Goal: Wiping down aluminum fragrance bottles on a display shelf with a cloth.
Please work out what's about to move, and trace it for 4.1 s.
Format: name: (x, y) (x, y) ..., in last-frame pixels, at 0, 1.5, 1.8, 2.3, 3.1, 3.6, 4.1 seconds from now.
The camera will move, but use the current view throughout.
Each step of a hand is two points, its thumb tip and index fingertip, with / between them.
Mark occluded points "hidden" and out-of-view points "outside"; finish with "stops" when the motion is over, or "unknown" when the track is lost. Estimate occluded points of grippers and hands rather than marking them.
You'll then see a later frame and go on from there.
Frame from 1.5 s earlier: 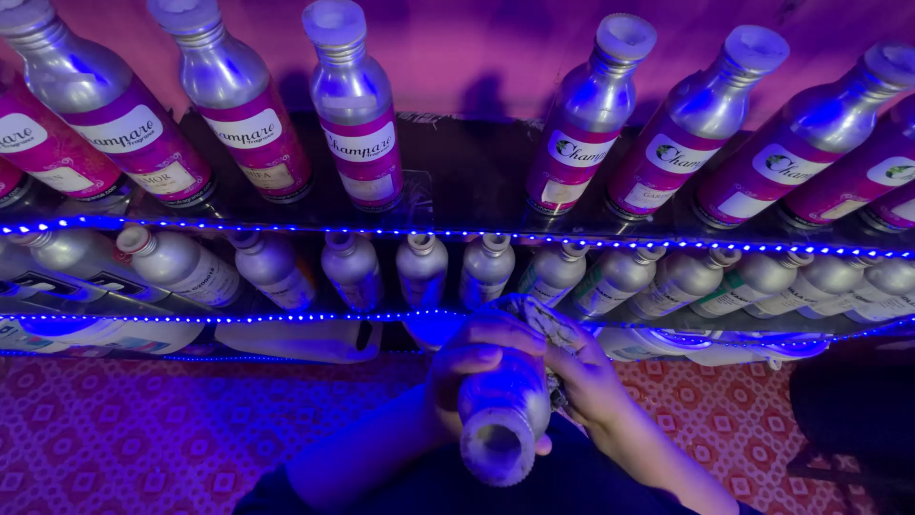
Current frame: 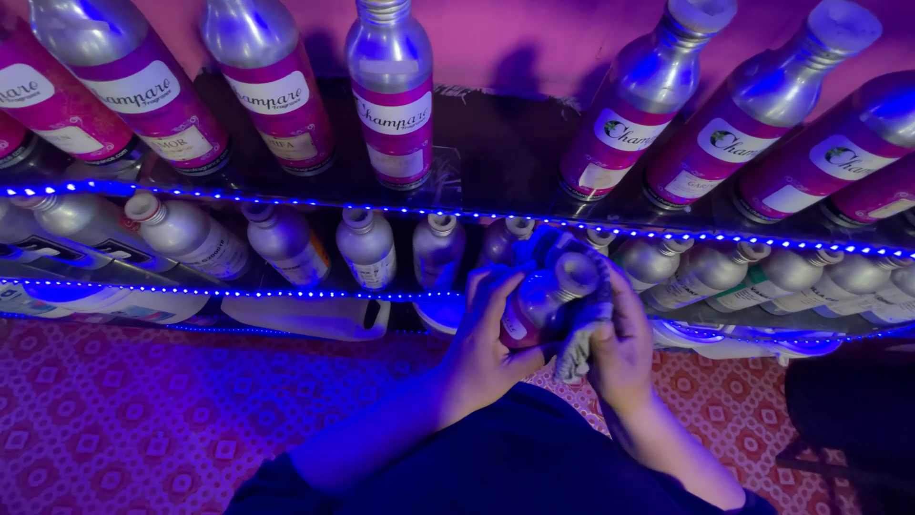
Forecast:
aluminum bottle with magenta label: (543, 300) (578, 314) (573, 317) (579, 324) (575, 315) (519, 273) (531, 292)
plaid cleaning cloth: (583, 318) (580, 259) (580, 261) (582, 265) (555, 264) (549, 323) (569, 350)
left hand: (551, 346)/(526, 274) (532, 366)/(511, 287) (491, 322)/(508, 311) (515, 361)/(502, 302) (551, 378)/(547, 327) (526, 347)/(519, 292) (542, 355)/(529, 286)
right hand: (596, 333)/(590, 264) (685, 298)/(640, 273) (662, 334)/(654, 291) (671, 335)/(660, 292) (624, 302)/(577, 297) (529, 354)/(561, 282) (546, 365)/(566, 340)

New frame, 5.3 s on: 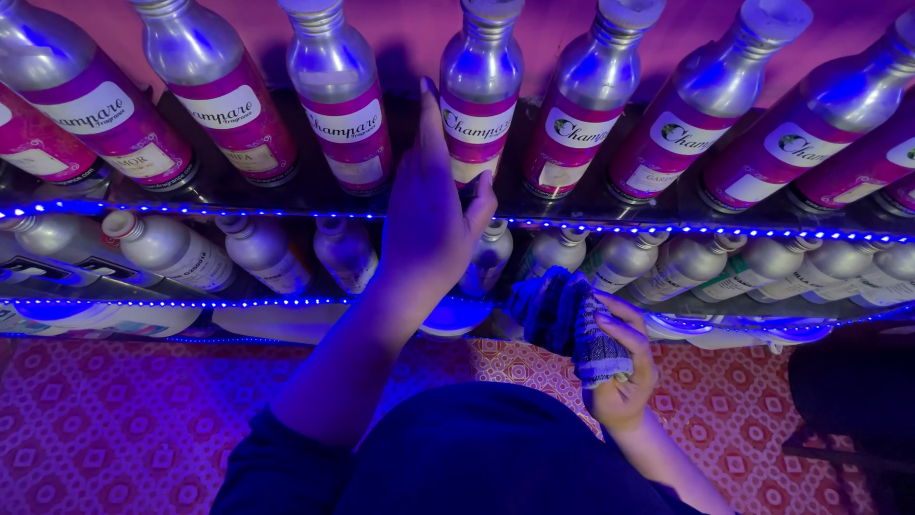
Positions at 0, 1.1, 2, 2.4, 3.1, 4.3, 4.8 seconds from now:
aluminum bottle with magenta label: (479, 97) (451, 74) stops
plaid cleaning cloth: (572, 322) (518, 335) (547, 341) (549, 344) (547, 348) (646, 325) (649, 319)
left hand: (486, 182)/(426, 96) (366, 382)/(367, 360) (430, 236)/(357, 168) (432, 229)/(333, 175) (465, 278)/(384, 218) (576, 217)/(538, 161) (472, 158)/(393, 109)
right hand: (581, 357)/(599, 323) (529, 362)/(539, 328) (566, 370)/(578, 337) (566, 373)/(580, 340) (562, 383)/(574, 345) (660, 349)/(673, 317) (658, 349)/(688, 313)

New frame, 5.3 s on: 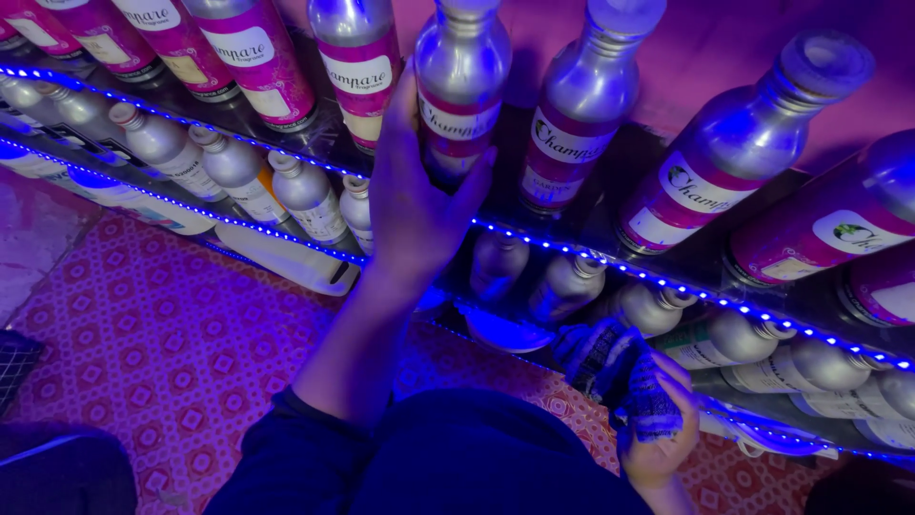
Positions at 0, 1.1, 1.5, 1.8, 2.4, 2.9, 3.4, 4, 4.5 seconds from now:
aluminum bottle with magenta label: (459, 100) (473, 331) (484, 337) (505, 319) (549, 337) (569, 344) (556, 334) (576, 347) (568, 355)
plaid cleaning cloth: (620, 375) (522, 386) (516, 392) (557, 372) (601, 358) (582, 298) (558, 284) (597, 303) (578, 296)
left hand: (489, 160)/(420, 70) (450, 352)/(448, 280) (452, 358)/(454, 284) (475, 359)/(476, 279) (527, 396)/(520, 310) (540, 384)/(541, 313) (492, 366)/(488, 299) (499, 385)/(508, 307) (475, 340)/(491, 356)
right hand: (623, 406)/(657, 377) (506, 392)/(529, 360) (499, 399)/(526, 361) (546, 404)/(589, 361) (613, 342)/(582, 295) (574, 372)/(576, 302) (597, 327)/(604, 288) (636, 336)/(652, 299) (639, 340)/(641, 300)

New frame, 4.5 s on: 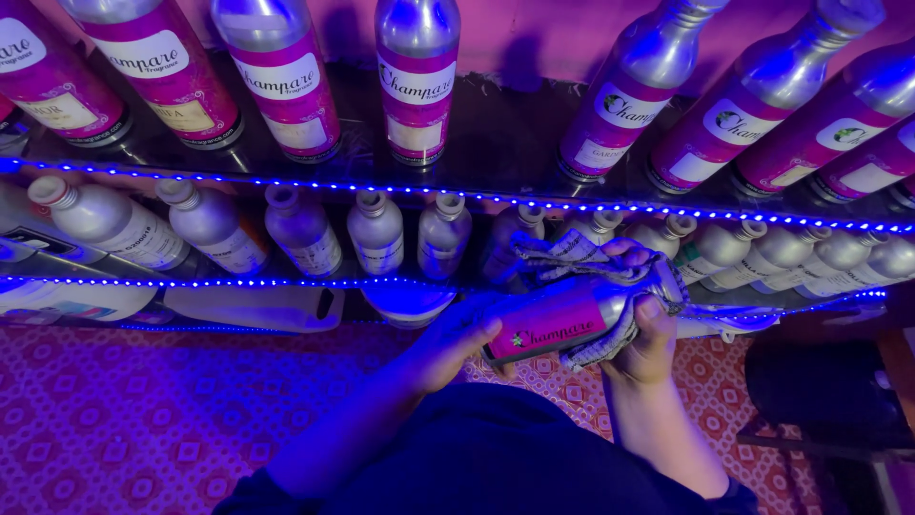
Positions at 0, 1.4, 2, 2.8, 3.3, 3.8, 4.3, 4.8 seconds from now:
aluminum bottle with magenta label: (572, 316) (568, 313) (567, 311) (556, 305) (517, 264) (508, 256) (537, 282) (515, 270)
plaid cleaning cloth: (579, 260) (578, 257) (577, 257) (551, 249) (591, 266) (577, 275) (597, 262) (587, 265)
left hand: (509, 331)/(523, 341) (495, 340)/(500, 311) (489, 335)/(486, 305) (534, 372)/(521, 309) (528, 336)/(506, 281) (522, 323)/(498, 268) (513, 345)/(517, 285) (498, 324)/(502, 273)
right hand: (651, 282)/(634, 247) (677, 279)/(640, 254) (668, 282)/(633, 265) (622, 305)/(619, 220) (581, 287)/(578, 260) (596, 262)/(582, 275) (615, 271)/(587, 279) (628, 286)/(589, 264)

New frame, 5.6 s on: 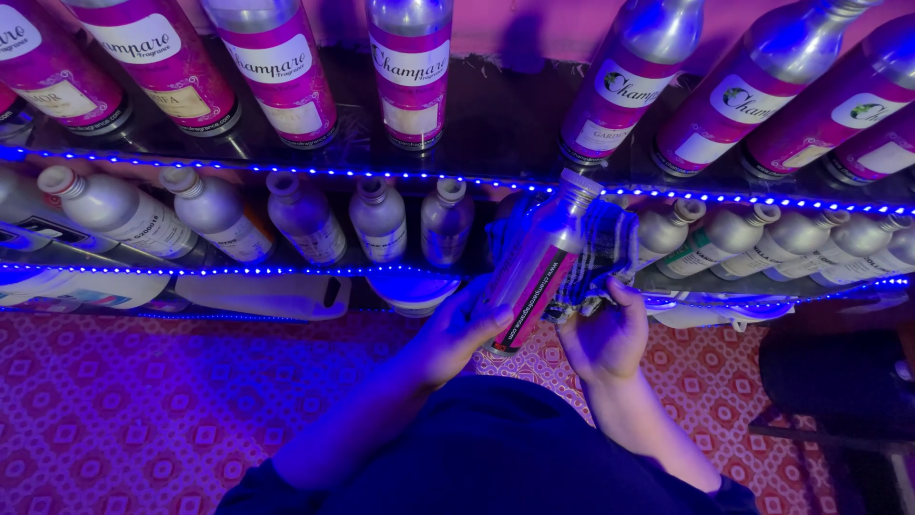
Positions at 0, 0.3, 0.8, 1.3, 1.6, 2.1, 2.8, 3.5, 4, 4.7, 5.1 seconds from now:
aluminum bottle with magenta label: (538, 266) (540, 265) (552, 292) (553, 276) (538, 269) (562, 286) (562, 286) (555, 287) (550, 272) (531, 263) (520, 264)
plaid cleaning cloth: (598, 255) (608, 250) (634, 250) (622, 262) (585, 298) (603, 316) (601, 316) (613, 299) (609, 297) (583, 326) (581, 336)
left hand: (512, 318)/(522, 272) (509, 318)/(528, 274) (506, 348)/(515, 292) (542, 352)/(524, 269) (549, 312)/(539, 236) (542, 317)/(555, 263) (546, 318)/(548, 259) (541, 304)/(553, 254) (580, 351)/(534, 231) (581, 375)/(505, 213) (566, 368)/(481, 213)
right hand: (625, 271)/(594, 283) (607, 283)/(590, 275) (624, 273)/(595, 261) (619, 298)/(629, 245) (568, 324)/(594, 260) (582, 342)/(624, 272) (567, 328)/(606, 295) (594, 308)/(617, 265) (583, 294)/(586, 271) (565, 330)/(569, 299) (564, 345)/(561, 312)

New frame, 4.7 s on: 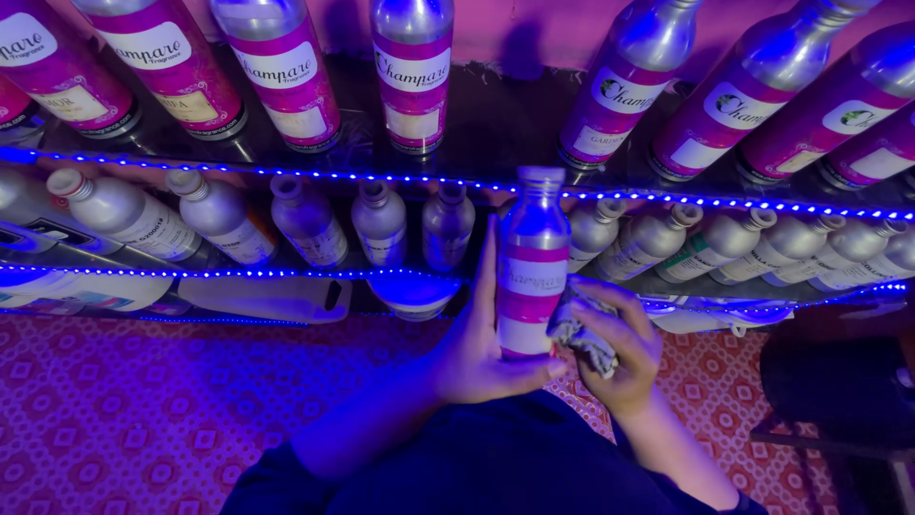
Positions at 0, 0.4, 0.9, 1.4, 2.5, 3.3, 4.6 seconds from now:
aluminum bottle with magenta label: (532, 269) (521, 270) (544, 293) (554, 288) (528, 260) (539, 261) (537, 271)
plaid cleaning cloth: (583, 332) (582, 342) (595, 325) (600, 319) (563, 337) (578, 305) (574, 301)
left hand: (582, 380)/(506, 220) (567, 373)/(483, 219) (561, 382)/(522, 236) (556, 363)/(534, 234) (538, 339)/(498, 229) (527, 330)/(524, 252) (547, 356)/(504, 240)
right hand: (565, 335)/(569, 305) (564, 350)/(561, 317) (575, 324)/(581, 298) (580, 323)/(583, 292) (545, 353)/(535, 320) (556, 318)/(551, 285) (555, 313)/(566, 279)

